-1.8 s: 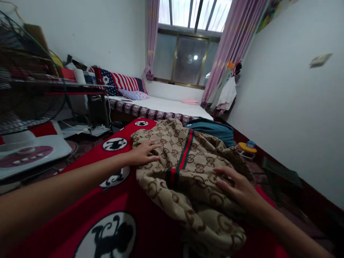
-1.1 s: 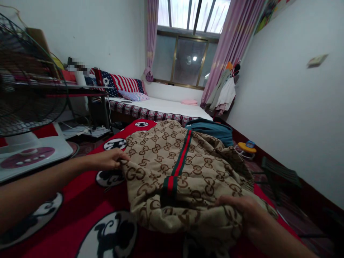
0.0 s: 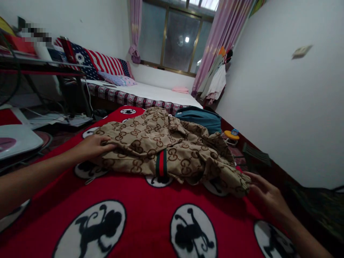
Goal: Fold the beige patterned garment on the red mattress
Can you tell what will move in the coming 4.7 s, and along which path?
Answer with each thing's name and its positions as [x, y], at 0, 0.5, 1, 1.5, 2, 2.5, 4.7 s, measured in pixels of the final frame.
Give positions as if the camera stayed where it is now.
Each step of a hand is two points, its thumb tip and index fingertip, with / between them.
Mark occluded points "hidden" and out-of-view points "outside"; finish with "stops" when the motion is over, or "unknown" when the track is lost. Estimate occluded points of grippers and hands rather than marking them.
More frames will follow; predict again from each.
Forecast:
beige patterned garment: [169, 149] [170, 152] [170, 156] [169, 155] [168, 159] [165, 158] [168, 162]

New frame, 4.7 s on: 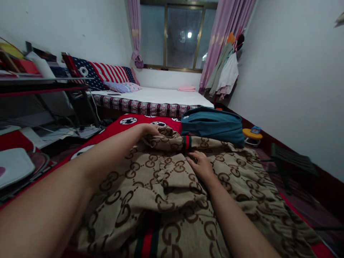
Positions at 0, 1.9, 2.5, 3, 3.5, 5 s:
beige patterned garment: [175, 188] [163, 204] [168, 184] [171, 172] [171, 162] [172, 164]
right hand: [188, 159]/[186, 155] [210, 168]/[211, 158] [284, 202]/[278, 200] [284, 171]/[288, 161] [238, 169]/[247, 168] [226, 185]/[222, 171]

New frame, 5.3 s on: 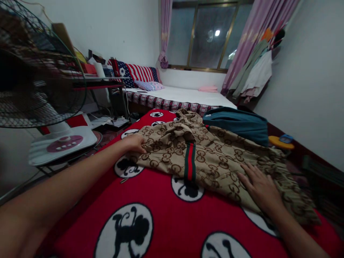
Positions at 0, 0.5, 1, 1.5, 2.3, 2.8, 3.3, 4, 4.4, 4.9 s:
left hand: [145, 153]/[142, 149] [188, 140]/[188, 126] [172, 110]/[168, 104] [166, 128]/[161, 122] [169, 129]/[163, 122] [165, 138]/[169, 139] [150, 140]/[154, 141] [143, 158]/[155, 157] [171, 143]/[170, 137] [185, 152]/[182, 144]
right hand: [241, 176]/[240, 166] [240, 175]/[240, 167] [240, 175]/[240, 167] [235, 166]/[238, 169] [210, 119]/[210, 115] [293, 167]/[285, 164] [296, 191]/[274, 181] [273, 208]/[254, 192] [266, 175]/[273, 161] [258, 179]/[268, 172]

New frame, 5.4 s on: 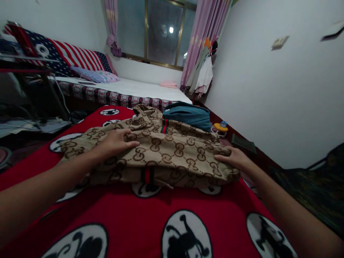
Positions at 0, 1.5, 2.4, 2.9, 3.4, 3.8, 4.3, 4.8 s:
beige patterned garment: [155, 149] hidden [154, 154] [155, 164] [153, 165] [153, 164] [154, 161] [154, 160]
right hand: [215, 157]/[219, 154] [190, 161]/[190, 152] [216, 183]/[196, 174] [202, 162]/[200, 156] [184, 132]/[185, 126] [183, 130]/[183, 126] [215, 158]/[214, 156] [214, 159]/[218, 159]

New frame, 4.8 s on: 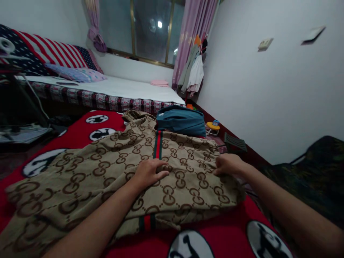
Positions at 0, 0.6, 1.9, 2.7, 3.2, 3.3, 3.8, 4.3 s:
beige patterned garment: [150, 173] [151, 175] [141, 179] [142, 176] [145, 177] [145, 180] [141, 181] [144, 185]
left hand: [168, 172]/[167, 165] [126, 143]/[128, 136] [91, 149]/[78, 148] [144, 126]/[140, 117] [126, 119]/[124, 112] [118, 145]/[122, 137] [118, 138]/[116, 130] [106, 146]/[106, 126]
right hand: [212, 167]/[216, 167] [155, 151]/[154, 154] [147, 161]/[146, 161] [149, 160]/[147, 162] [160, 147]/[158, 146] [161, 145]/[160, 143] [149, 155]/[151, 143] [155, 150]/[152, 148]

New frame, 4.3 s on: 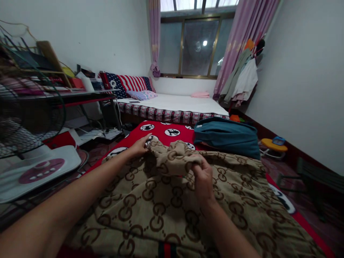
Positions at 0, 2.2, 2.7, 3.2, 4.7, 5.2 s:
beige patterned garment: [175, 197] [174, 201] [174, 202] [174, 205] [179, 192] [180, 193]
left hand: [150, 151]/[152, 134] [174, 167]/[173, 172] [164, 155]/[165, 152] [158, 157]/[151, 153] unknown
right hand: [190, 164]/[187, 162] [238, 164]/[234, 160] [238, 175]/[244, 163] [248, 178]/[252, 173] [230, 177]/[233, 183] [227, 175]/[220, 165]

